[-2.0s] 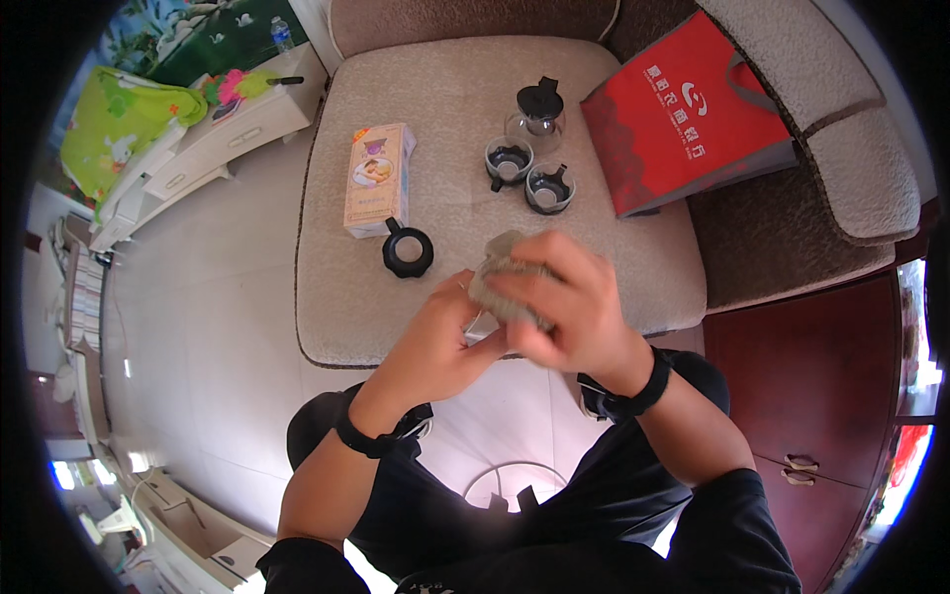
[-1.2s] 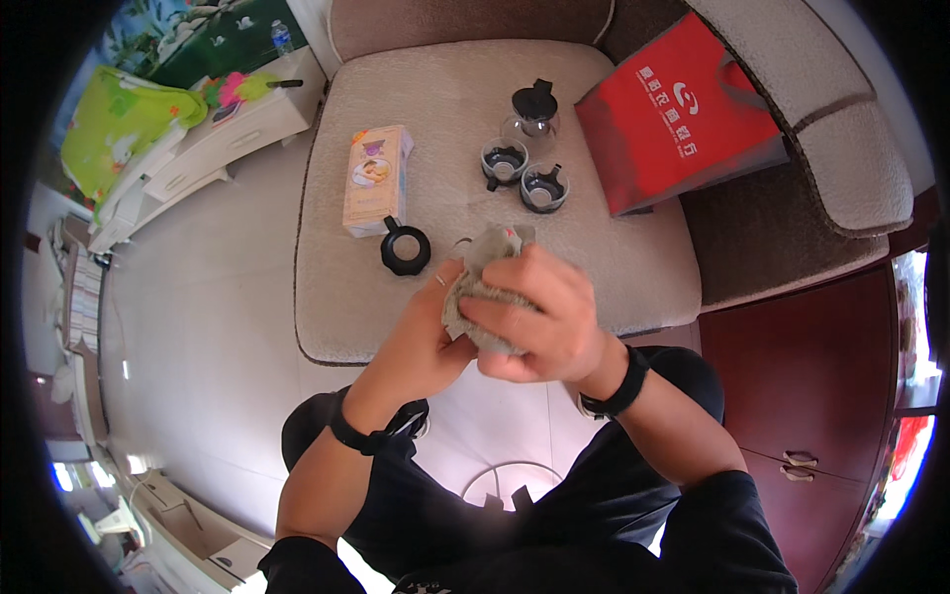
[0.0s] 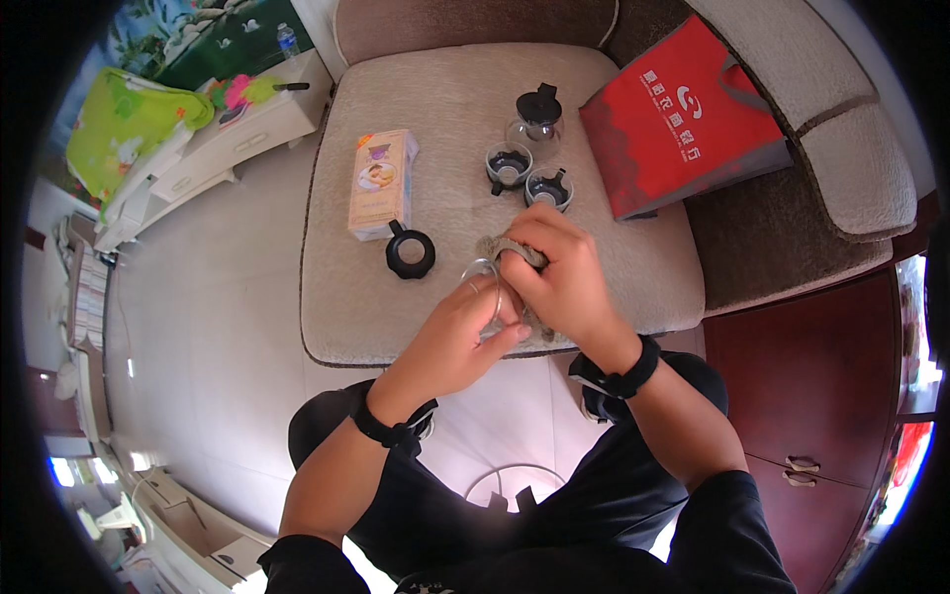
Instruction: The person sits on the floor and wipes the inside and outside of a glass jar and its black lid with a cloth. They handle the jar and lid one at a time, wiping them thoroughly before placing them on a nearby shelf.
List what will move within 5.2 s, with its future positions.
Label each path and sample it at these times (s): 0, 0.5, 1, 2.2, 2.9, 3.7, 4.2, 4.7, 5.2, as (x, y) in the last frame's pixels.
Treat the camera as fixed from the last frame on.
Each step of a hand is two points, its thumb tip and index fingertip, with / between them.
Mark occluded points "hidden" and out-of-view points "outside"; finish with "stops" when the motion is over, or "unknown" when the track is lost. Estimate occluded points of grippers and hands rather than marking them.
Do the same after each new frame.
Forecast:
gray-green cloth: (520, 261) (539, 269) (491, 265) (535, 285) (503, 262) (529, 286) (528, 284) (557, 287) (561, 256)
clear glass cup: (491, 297) (517, 313) (485, 307) (503, 289) (518, 326) (480, 265) (477, 249) stops
black plastic cup holder: (410, 254) (410, 254) (410, 254) (410, 254) (410, 254) (410, 254) (410, 254) (407, 258) (430, 263)
left hand: (521, 335)/(514, 318) (531, 359)/(533, 340) (513, 329)/(504, 294) (513, 327)/(505, 306) (529, 360)/(498, 357) (500, 300)/(486, 287) (497, 284)/(486, 257) (404, 259)/(384, 261) (418, 262)/(415, 257)
right hand: (504, 262)/(507, 245) (516, 242)/(519, 243) (497, 290)/(501, 264) (530, 223)/(533, 227) (506, 259)/(508, 269) (523, 237)/(525, 226) (536, 250)/(540, 242) (567, 249)/(569, 236) (486, 284)/(477, 219)

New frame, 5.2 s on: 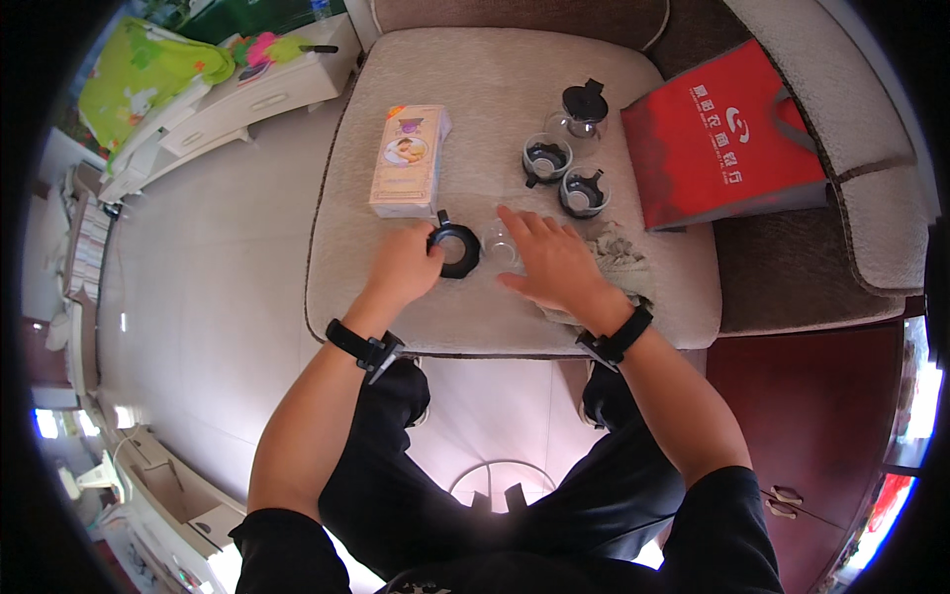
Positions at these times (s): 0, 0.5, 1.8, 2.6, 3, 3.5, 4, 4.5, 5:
gray-green cloth: (617, 267) (617, 267) (617, 267) (629, 258) (620, 262) (593, 290) (602, 223) (524, 260) (553, 241)
clear glass cup: (502, 245) (478, 244) (475, 170) hidden hidden hidden hidden hidden (478, 160)
black plastic cup holder: (453, 249) (468, 248) (476, 172) stops
glass teapot with black lid: (579, 117) (579, 117) (579, 117) (571, 105) (613, 80) (675, 129) (487, 204) (477, 214) (499, 227)
left hand: (438, 246)/(435, 240) (453, 222)/(466, 253) (486, 172)/(441, 143) (589, 123)/(543, 89) (604, 60)/(573, 48) (644, 150)/(575, 46) (501, 259)/(470, 149) (472, 252)/(459, 179) (495, 270)/(494, 193)
right hand: (508, 278)/(507, 210) (473, 278)/(479, 212) (583, 245)/(606, 199) (575, 315)/(564, 279) (563, 305)/(550, 267) (576, 324)/(557, 289) (626, 271)/(593, 212) (529, 305)/(502, 254) (543, 292)/(528, 233)

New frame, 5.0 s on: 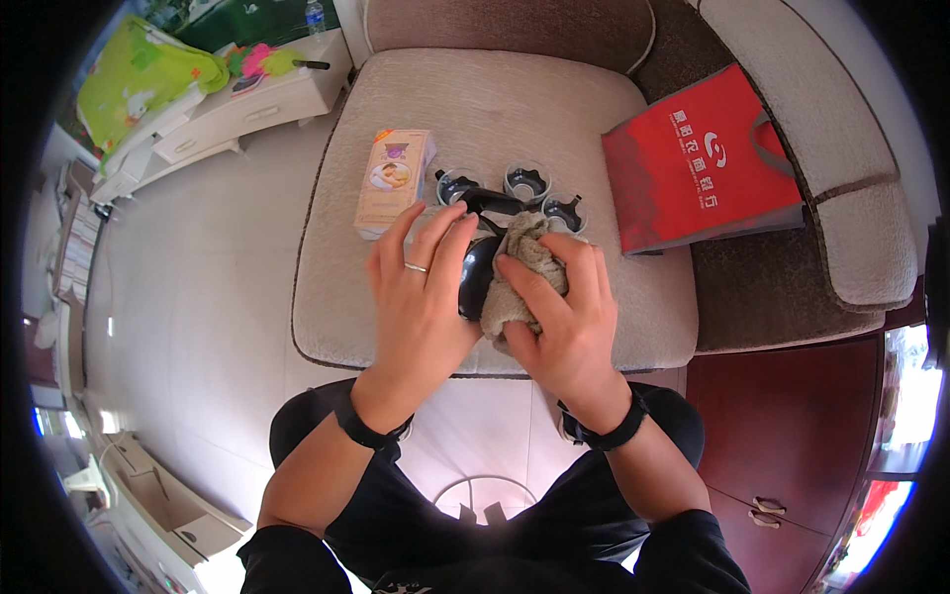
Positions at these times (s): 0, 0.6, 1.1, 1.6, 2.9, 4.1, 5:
gray-green cloth: (520, 276) (521, 284) (499, 298) (544, 273) (570, 282) (589, 289) (583, 275)
glass teapot with black lid: (478, 255) (469, 250) (432, 231) (472, 262) (509, 283) (528, 296) (513, 257)
left hand: (474, 294)/(474, 222) (479, 291)/(455, 208) (465, 265)/(410, 180) (472, 281)/(445, 204) (510, 334)/(487, 237) (469, 283)/(511, 253) (448, 238)/(494, 222)
right hand: (519, 316)/(505, 262) (508, 338)/(506, 295) (513, 334)/(495, 290) (556, 282)/(544, 237) (577, 262)/(573, 233) (584, 272)/(587, 242) (559, 286)/(576, 242)

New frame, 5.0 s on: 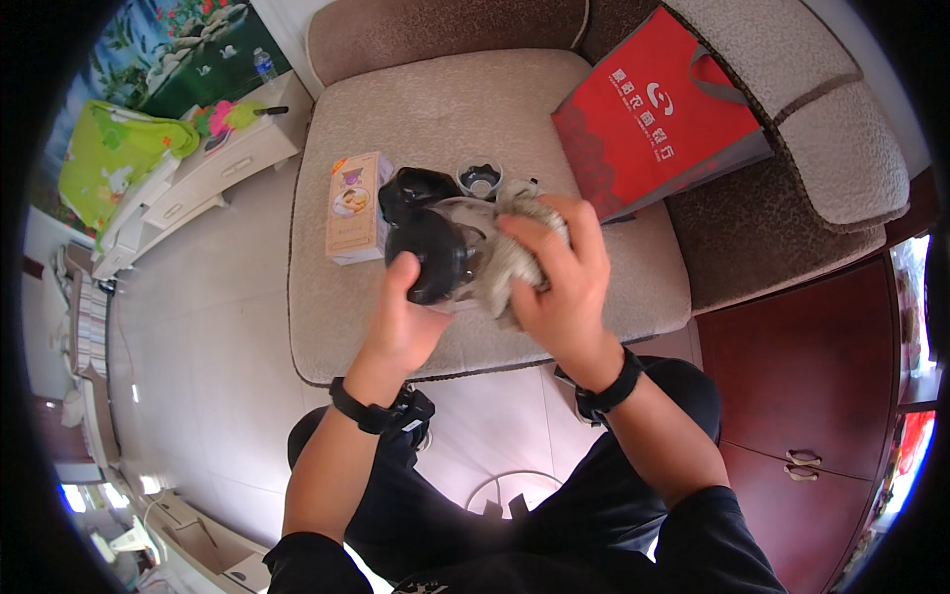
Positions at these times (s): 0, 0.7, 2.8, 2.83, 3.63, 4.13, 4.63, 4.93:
gray-green cloth: (517, 255) (542, 245) (470, 255) (470, 253) (501, 293) (473, 305) (527, 273) (553, 254)
glass teapot with black lid: (445, 252) (455, 258) (424, 221) (424, 219) (435, 227) (432, 225) (463, 227) (480, 238)
left hand: (394, 248)/(443, 224) (374, 223)/(449, 209) (381, 229)/(461, 210) (377, 226)/(453, 206) (360, 212)/(406, 191) (365, 203)/(367, 191) (403, 214)/(402, 206) (404, 224)/(435, 214)
right hand: (507, 271)/(505, 225) (540, 255)/(533, 210) (445, 300)/(439, 277) (453, 294)/(448, 270) (498, 237)/(493, 220) (481, 242)/(475, 242) (526, 204)/(513, 211) (537, 198)/(535, 196)

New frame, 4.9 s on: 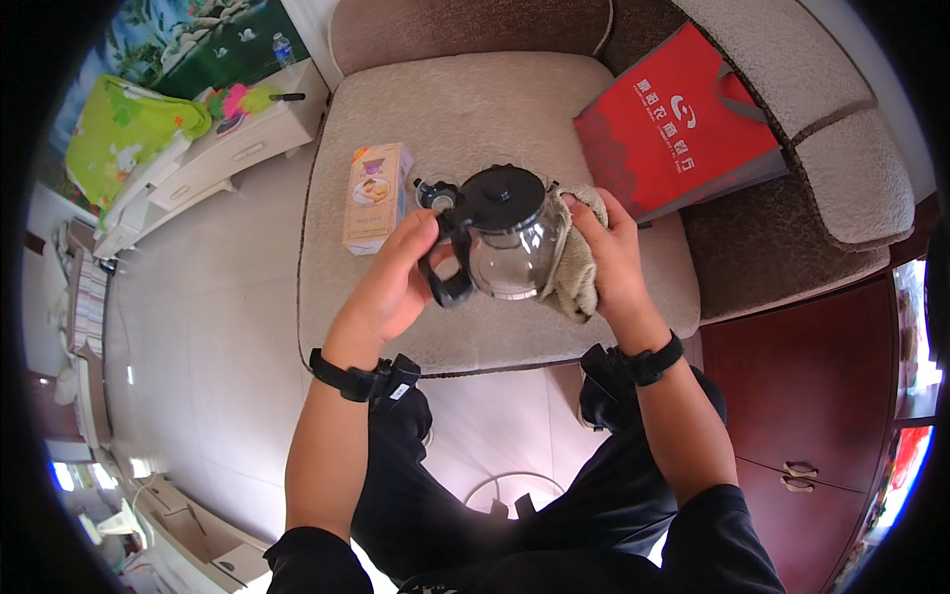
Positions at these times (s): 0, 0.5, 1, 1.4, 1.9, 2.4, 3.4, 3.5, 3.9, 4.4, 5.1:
gray-green cloth: (576, 255) (561, 217) (520, 223) (502, 234) (487, 243) (460, 307) (480, 265) (486, 250) (472, 264) (511, 241) (515, 248)
glass teapot with black lid: (505, 235) (500, 267) (472, 235) (449, 227) (417, 207) (408, 204) (424, 198) (409, 196) (416, 207) (435, 215) (441, 231)
left hand: (431, 215)/(459, 208) (455, 221)/(502, 232) (425, 207)/(477, 207) (403, 200)/(459, 193) (352, 187)/(408, 170) (363, 198)/(371, 174) (419, 187)/(372, 167) (397, 183)/(361, 169) (375, 188)/(415, 185) (414, 207)/(431, 198) (418, 220)/(422, 220)
right hand: (564, 199)/(560, 197) (547, 232)/(555, 186) (516, 254)/(506, 218) (490, 276)/(471, 243) (493, 279)/(477, 231) (466, 268)/(466, 247) (496, 296)/(468, 260) (501, 289)/(477, 247) (479, 290)/(475, 248) (498, 251)/(518, 210) (511, 273)/(510, 231)

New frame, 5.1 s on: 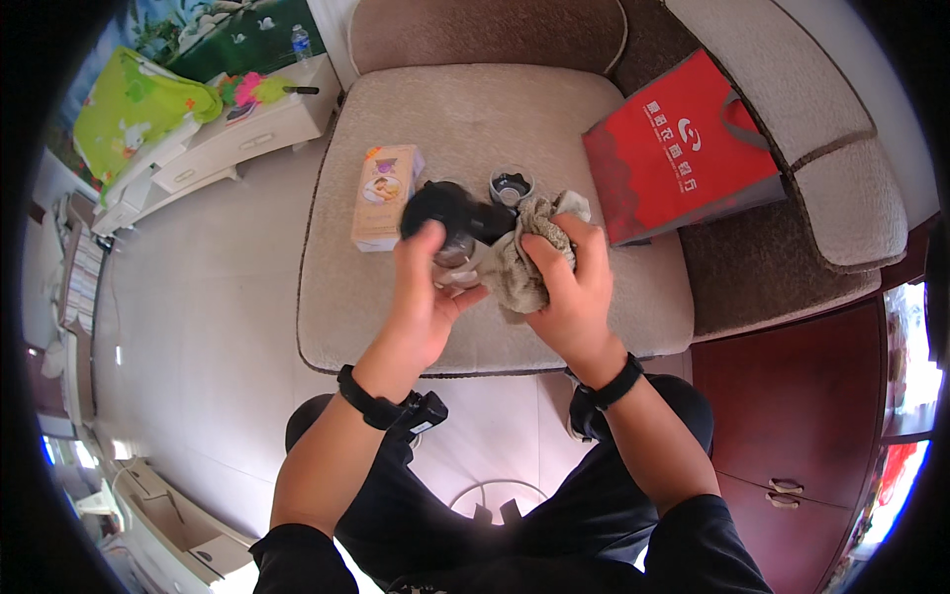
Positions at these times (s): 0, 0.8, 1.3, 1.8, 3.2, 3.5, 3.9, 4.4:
gray-green cloth: (528, 252) (486, 313) (535, 311) (596, 310) (590, 302) stops
clear glass cup: hidden hidden (448, 198) (448, 198) (455, 203) (458, 197) (457, 157) (512, 154)
black plastic cup holder: hidden hidden (446, 202) (446, 202) (455, 208) (460, 202) (458, 162) (512, 160)
glass teapot with black lid: (453, 233) (408, 196) (484, 232) (530, 242) (514, 252) stops
glass cup in black holder: (550, 214) (550, 214) (550, 214) (550, 214) (547, 216) (564, 178) (516, 175) (526, 180)
left hand: (432, 221)/(433, 222) (379, 189)/(396, 195) (474, 217)/(452, 212) (507, 249)/(489, 224) (460, 224)/(443, 178) (466, 218)/(448, 176) (472, 172)/(441, 138) (520, 181)/(505, 132)
right hand: (517, 279)/(520, 238) (498, 317)/(485, 286) (561, 308)/(548, 286) (593, 287)/(583, 259) (553, 245)/(544, 192) (566, 210)/(565, 157) (524, 206)/(513, 150) (517, 202)/(521, 148)

